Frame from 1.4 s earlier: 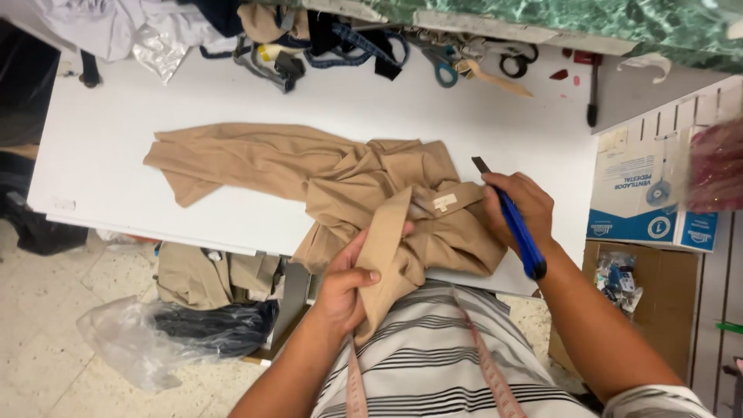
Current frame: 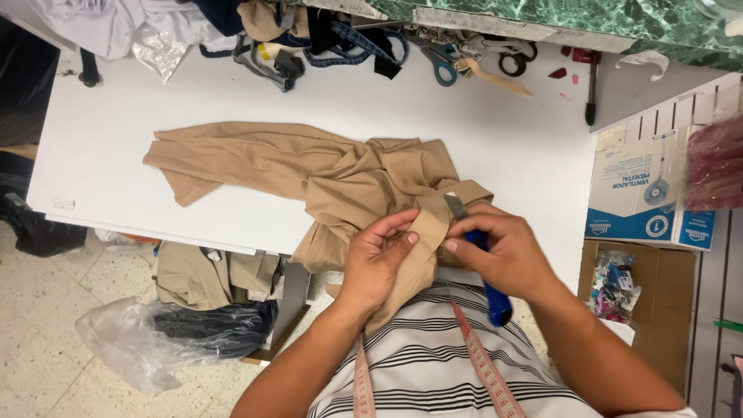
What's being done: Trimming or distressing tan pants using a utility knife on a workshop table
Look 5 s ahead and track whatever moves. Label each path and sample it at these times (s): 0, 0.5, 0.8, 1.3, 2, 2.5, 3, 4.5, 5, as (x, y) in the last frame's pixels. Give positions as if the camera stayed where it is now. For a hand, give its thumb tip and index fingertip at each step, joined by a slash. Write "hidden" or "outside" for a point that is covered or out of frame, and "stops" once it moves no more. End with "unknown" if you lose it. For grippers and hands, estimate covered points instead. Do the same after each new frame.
blue utility knife: (482, 258) (521, 240) (477, 255) (508, 256) (485, 250) (498, 247) (501, 245) (510, 186) (463, 230)
left hand: (415, 237)/(413, 211) (409, 233)/(406, 209) (417, 236)/(415, 212) (412, 234)/(411, 213) (420, 233)/(417, 238) (410, 232)/(394, 242) (409, 250)/(408, 245) (413, 220)/(430, 203) (413, 246)/(406, 259)
right hand: (451, 241)/(454, 235) (505, 205)/(498, 220) (446, 237)/(449, 236) (483, 232)/(475, 233) (447, 242)/(449, 230) (470, 249)/(468, 241) (483, 230)/(482, 234) (481, 196)/(484, 167) (457, 220)/(452, 190)

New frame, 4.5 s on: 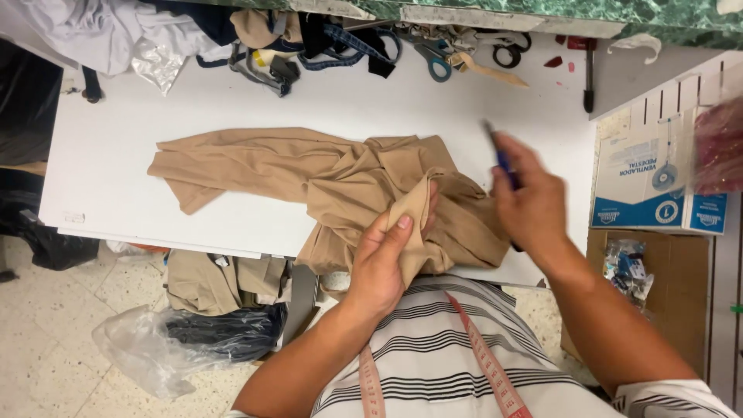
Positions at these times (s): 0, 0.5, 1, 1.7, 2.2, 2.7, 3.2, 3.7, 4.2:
blue utility knife: (507, 176) (463, 223) (482, 201) (522, 195) (521, 201) (520, 205) (487, 231) (547, 188) (515, 186)
left hand: (410, 215)/(427, 197) (412, 241)/(406, 254) (391, 272)/(388, 226) (447, 224)/(446, 261) (429, 222)/(438, 260) (414, 261)/(427, 265) (431, 229)/(417, 238) (443, 236)/(427, 250) (438, 250)/(422, 260)
right hand: (479, 188)/(480, 158) (457, 213)/(450, 184) (473, 203)/(469, 171) (518, 198)/(512, 168) (474, 229)/(466, 206) (509, 201)/(504, 173) (480, 225)/(472, 202) (523, 198)/(527, 179) (502, 193)/(501, 176)

